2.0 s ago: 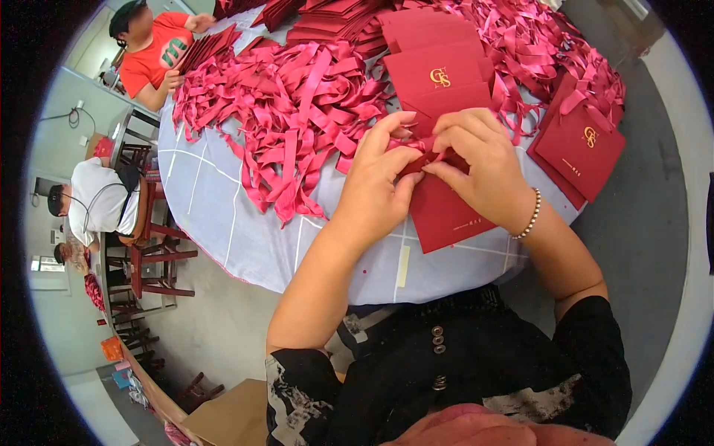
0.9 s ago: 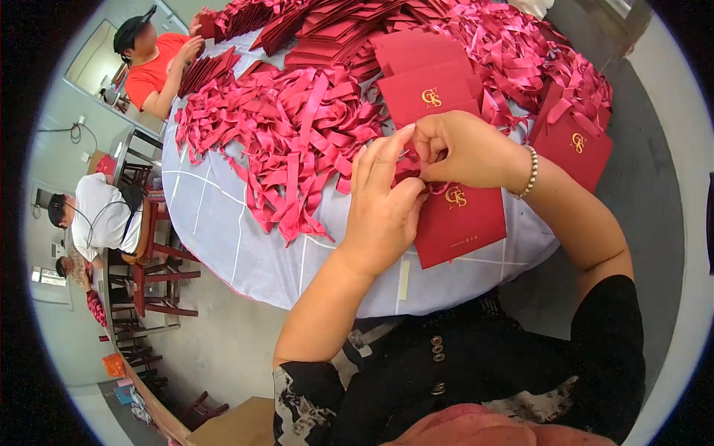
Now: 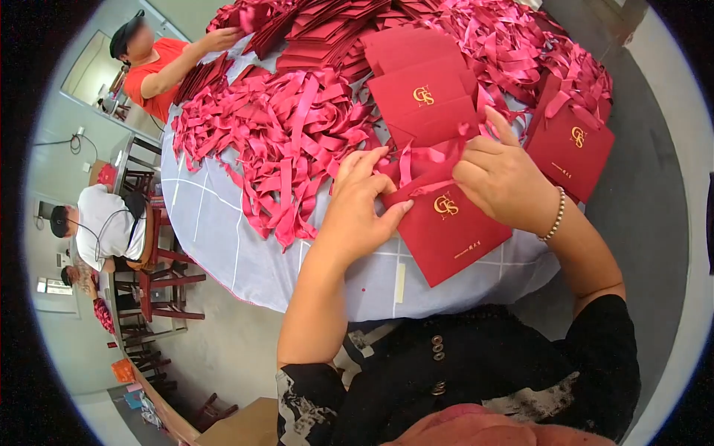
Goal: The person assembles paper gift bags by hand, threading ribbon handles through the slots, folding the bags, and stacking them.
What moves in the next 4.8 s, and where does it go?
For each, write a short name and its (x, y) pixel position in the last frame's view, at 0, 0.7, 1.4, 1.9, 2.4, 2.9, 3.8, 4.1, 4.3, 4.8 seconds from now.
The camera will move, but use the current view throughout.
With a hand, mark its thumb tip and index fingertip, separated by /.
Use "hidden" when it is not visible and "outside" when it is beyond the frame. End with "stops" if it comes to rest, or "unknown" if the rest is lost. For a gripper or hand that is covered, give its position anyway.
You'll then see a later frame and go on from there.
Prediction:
red paper gift bag: (448, 223) (441, 234) (444, 237) (446, 245) (446, 245) (447, 245) (448, 247) (456, 248) (467, 243) (445, 246)
pink satin ribbon: (433, 186) (473, 205) (498, 227) (467, 231) (469, 228) (463, 234) (463, 213) (472, 230) (486, 239) (488, 266)
left hand: (402, 206)/(387, 199) (395, 188)/(379, 193) (437, 192)/(423, 184) (440, 204)/(429, 188) (442, 201)/(433, 189) (439, 199)/(433, 190) (437, 209)/(429, 200) (440, 220)/(439, 211) (444, 250)/(446, 236) (448, 279)/(451, 262)
right hand: (465, 184)/(469, 182) (535, 219)/(537, 210) (544, 186)/(543, 177) (467, 196)/(466, 191) (460, 189)/(465, 187) (458, 195)/(465, 191) (460, 199)/(470, 193) (463, 196)/(474, 186) (471, 215)/(483, 201) (479, 249)/(485, 239)

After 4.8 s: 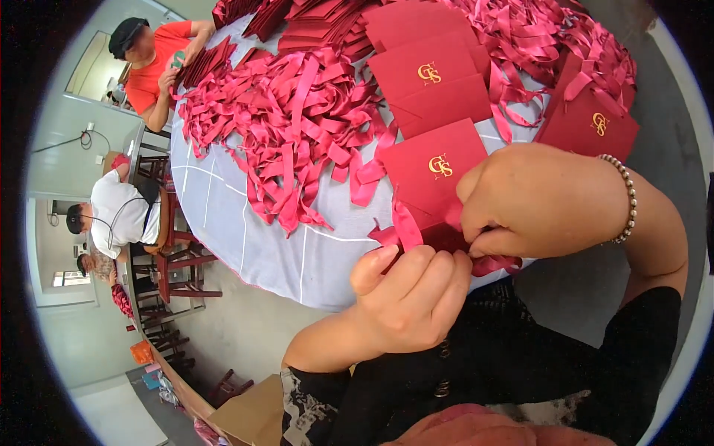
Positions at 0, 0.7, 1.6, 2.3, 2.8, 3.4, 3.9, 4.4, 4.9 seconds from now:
red paper gift bag: (446, 241) (467, 236) (475, 258) (483, 269) (489, 272) (479, 266) (576, 149) (572, 141) (561, 150)
red paper gift bag: (433, 169) (433, 169) (433, 169) (433, 169) (433, 169) (433, 169) (433, 169) (449, 183) (444, 183)
pink satin ribbon: (491, 265) (474, 253) (464, 240) (477, 277) (483, 284) (452, 182) (581, 107) (593, 115) (593, 115)
left hand: (448, 276)/(451, 259) (451, 261)/(453, 255) (445, 228)/(442, 228) (457, 265)/(461, 257) (463, 272)/(467, 268) (452, 249)/(449, 247) (461, 189)/(455, 137) (448, 203)/(427, 136) (445, 200)/(421, 138)
right hand: (482, 247)/(490, 235) (388, 188)/(390, 191) (395, 142)/(391, 153) (401, 218)/(432, 217) (412, 234)/(424, 237) (428, 109)/(442, 125) (595, 187)/(595, 169) (579, 159)/(636, 148) (464, 217)/(481, 156)

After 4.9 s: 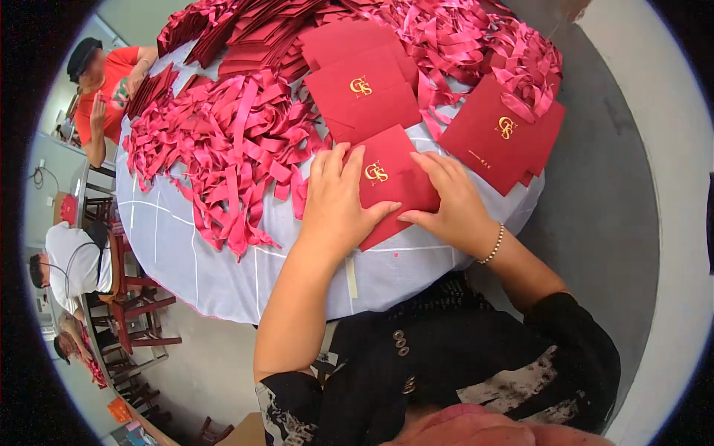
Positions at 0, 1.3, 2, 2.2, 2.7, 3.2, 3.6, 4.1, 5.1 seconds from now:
red paper gift bag: (385, 187) (374, 196) (373, 210) (373, 210) (375, 213) (377, 218) (378, 219) (376, 212) (380, 208)
pink satin ribbon: hidden (463, 63) (390, 105) (403, 124) (403, 118) (406, 115) (408, 114) (405, 106) (357, 168)
left hand: (388, 204)/(359, 148) (344, 178)/(327, 166) (352, 195)/(341, 163) (353, 194)/(340, 162) (349, 194)/(339, 161) (347, 192)/(340, 163) (350, 189)/(344, 162) (341, 189)/(340, 162) (349, 187)/(342, 174)
right hand: (408, 218)/(417, 157) (465, 44)/(457, 43) (364, 171)/(362, 165) (358, 178)/(352, 172) (352, 175)/(355, 171) (353, 175)/(356, 175) (356, 172)/(357, 171) (352, 178)/(356, 173) (359, 167)/(348, 162)

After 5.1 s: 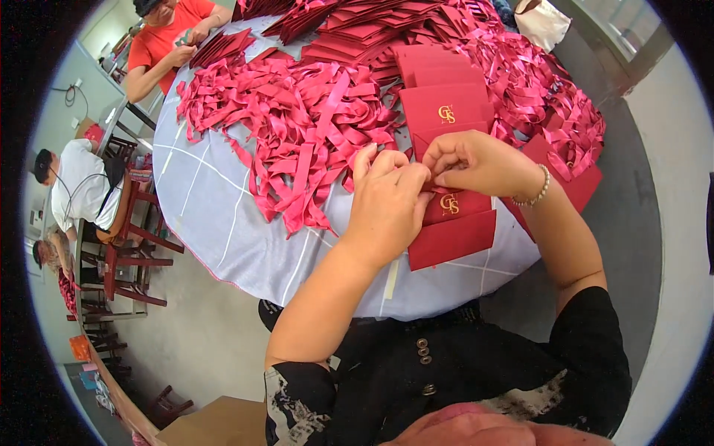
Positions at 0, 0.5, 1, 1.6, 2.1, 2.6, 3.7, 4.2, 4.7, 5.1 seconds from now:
red paper gift bag: (450, 221) (449, 216) (433, 221) (435, 229) (441, 229) (438, 230) (443, 241) (441, 236) (436, 246) (438, 241)
pink satin ribbon: (433, 182) (426, 159) (423, 191) (450, 211) (469, 200) (439, 215) (441, 185) (437, 180) (437, 196) (442, 197)
left hand: (421, 196)/(424, 182) (419, 198)/(416, 173) (411, 195)/(411, 168) (402, 190)/(388, 190) (429, 182)/(421, 176) (429, 192)/(421, 189) stops
right hand: (436, 181)/(425, 174) (425, 126)/(432, 123) (439, 206)/(443, 191) (506, 223)/(505, 216) (496, 204)/(499, 193) (459, 193)/(454, 186) (449, 187)/(450, 186) (450, 193)/(448, 187) (445, 196)/(445, 190) (444, 201)/(455, 198)

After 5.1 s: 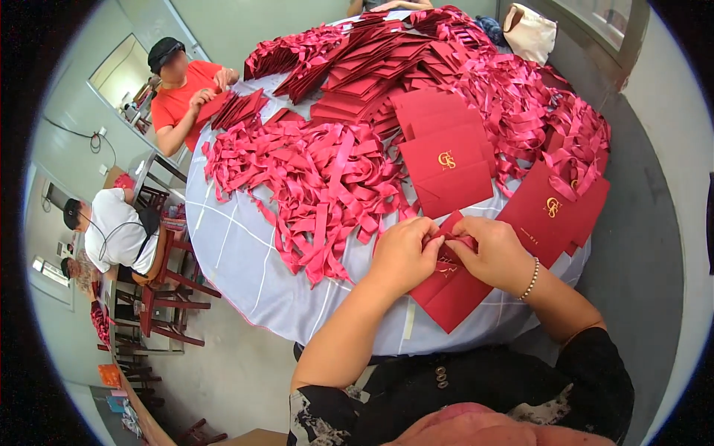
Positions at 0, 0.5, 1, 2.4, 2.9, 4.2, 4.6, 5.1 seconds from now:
red paper gift bag: (448, 281) (449, 286) (452, 280) (487, 273) (464, 224) (455, 261) stops
pink satin ribbon: (448, 240) (446, 242) (446, 242) (459, 213) (393, 183) (447, 200) (451, 199) (455, 202)
pink satin ribbon: hidden hidden hidden hidden hidden (510, 159) (470, 231) (484, 217)
left hand: (439, 240)/(431, 236) (441, 244)/(432, 242) (440, 244)/(435, 240) (463, 260)/(449, 258) (396, 212)/(404, 215) (429, 245)/(415, 231) (428, 243)/(414, 230) (428, 250)/(420, 230)
right hand: (451, 243)/(461, 239) (451, 242)/(463, 241) (450, 234)/(463, 238) (447, 163)/(445, 177) (496, 279)/(483, 230) (520, 152)/(515, 145) (481, 245)/(463, 230) (475, 266)/(462, 258)

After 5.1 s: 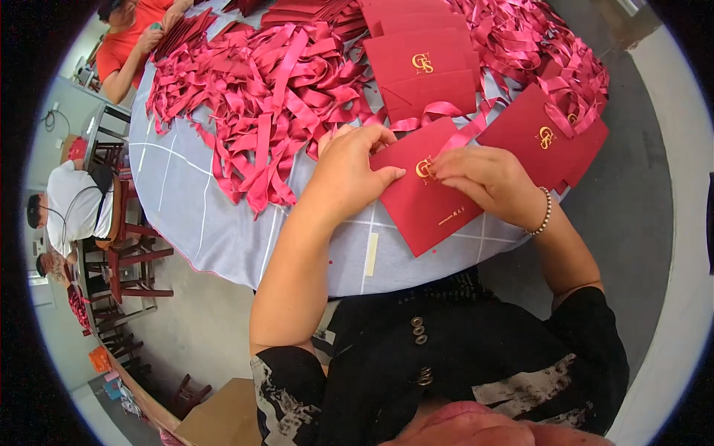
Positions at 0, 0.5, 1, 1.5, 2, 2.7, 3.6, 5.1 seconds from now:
red paper gift bag: (427, 187) (427, 201) (424, 209) (422, 200) (433, 202) (436, 192) (440, 186) (415, 192)
pink satin ribbon: (430, 113) (425, 116) (425, 119) (424, 111) (433, 118) hidden (429, 105) (405, 116)
pink satin ribbon: (466, 134) (482, 113) (483, 118) (474, 116) (469, 129) hidden (429, 146) (411, 167)
left hand: (394, 168)/(385, 144) (394, 176)/(392, 144) (394, 175)/(395, 144) (381, 167)/(396, 140) (404, 160)/(413, 146) (414, 158)/(417, 128) (408, 164)/(408, 147) (377, 150)/(351, 154)
right hand: (452, 190)/(436, 180) (412, 162)/(408, 158) (405, 164)/(406, 161) (402, 163)/(402, 156) (424, 154)/(417, 151) (434, 152)/(436, 132) (435, 155)/(436, 154) (447, 179)/(439, 166)

